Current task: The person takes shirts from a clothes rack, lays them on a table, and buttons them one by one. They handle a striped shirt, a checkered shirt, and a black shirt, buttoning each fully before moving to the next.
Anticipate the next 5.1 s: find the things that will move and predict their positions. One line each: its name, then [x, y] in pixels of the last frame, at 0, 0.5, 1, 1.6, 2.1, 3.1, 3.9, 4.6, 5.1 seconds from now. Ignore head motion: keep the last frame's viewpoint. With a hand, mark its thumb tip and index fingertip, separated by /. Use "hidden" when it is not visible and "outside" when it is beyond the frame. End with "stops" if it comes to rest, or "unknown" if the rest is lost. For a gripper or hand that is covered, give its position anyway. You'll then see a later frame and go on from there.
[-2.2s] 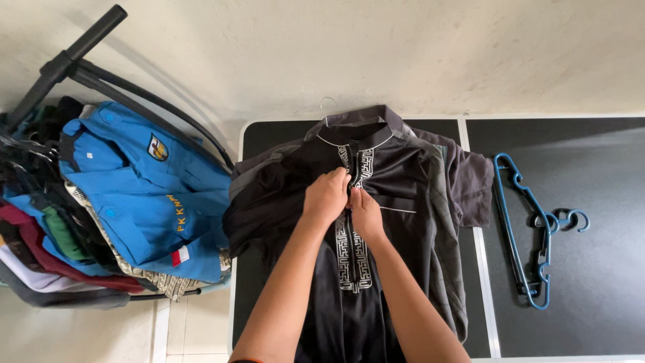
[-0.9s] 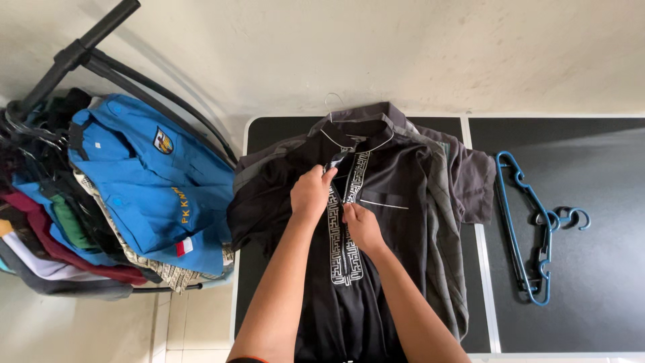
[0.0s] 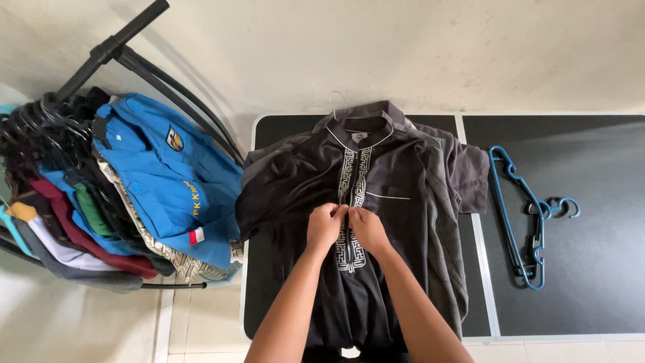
black shirt with white patterned trim: [345, 230] [344, 232] [345, 236] [345, 237] [339, 246] [346, 266] [337, 215] [348, 200] [347, 199]
thin wire hanger: [337, 136] [337, 136] [337, 136] [337, 136] [337, 136] [337, 136] [338, 148] [354, 125] [349, 131]
left hand: [345, 204]/[341, 211] [347, 207]/[344, 210] [346, 204]/[338, 207] [329, 194]/[322, 199] [344, 235]/[331, 245] [323, 238]/[300, 232] [299, 162]/[292, 157] [301, 123]/[298, 120] [303, 132]/[298, 114]
right hand: [352, 209]/[352, 222] [356, 210]/[351, 224] [353, 215]/[346, 229] [344, 228]/[344, 244] [350, 237]/[350, 253] [373, 227]/[378, 226] [367, 145]/[381, 116] [416, 121]/[419, 116] [406, 130]/[412, 110]

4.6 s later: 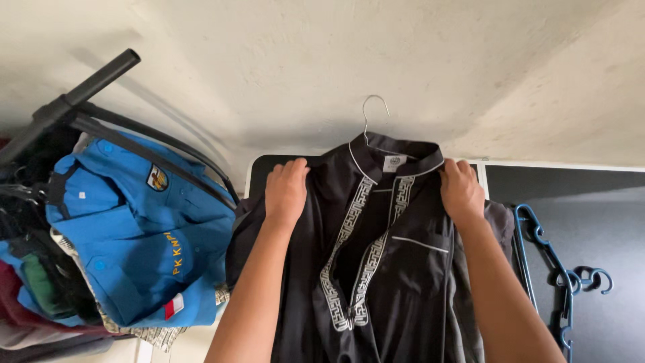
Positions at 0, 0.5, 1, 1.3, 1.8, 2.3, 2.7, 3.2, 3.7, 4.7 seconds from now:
black shirt with white patterned trim: [358, 264] [356, 263] [362, 268] [355, 273] [348, 275] [343, 280] [344, 282] [342, 286] [342, 302] [361, 319]
thin wire hanger: [368, 166] [363, 170] [369, 176] [373, 183] [364, 188] [370, 184] [389, 180] [343, 183] [285, 219] [485, 359]
left hand: [307, 170]/[303, 167] [308, 179]/[304, 160] [359, 185]/[366, 168] [331, 183]/[334, 179] [316, 199]/[306, 177] [279, 191]/[296, 175] [301, 187]/[291, 158] [254, 190]/[257, 189] [191, 252]/[203, 251] outside
right hand: [441, 172]/[445, 166] [429, 180]/[438, 158] [380, 172]/[375, 160] [395, 172]/[387, 166] [365, 185]/[374, 165] [383, 161]/[388, 164] [398, 154]/[400, 160] [359, 154]/[365, 149] [334, 241]/[355, 177] outside

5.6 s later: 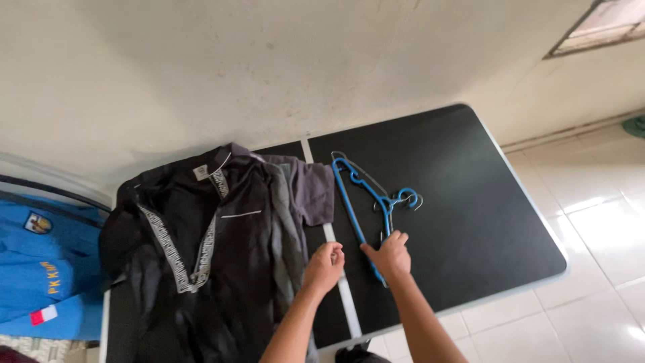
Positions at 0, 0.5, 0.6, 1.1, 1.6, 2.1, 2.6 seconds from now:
left hand: [342, 251]/[339, 244] [366, 237]/[362, 228] [367, 236]/[362, 229] [350, 244]/[346, 237] [252, 319]/[249, 310] outside outside
right hand: [362, 245]/[394, 238] [367, 238]/[395, 228] [368, 238]/[396, 229] [355, 229]/[373, 212] [281, 278]/[295, 249] [174, 349]/[192, 318] [70, 347]/[91, 322]

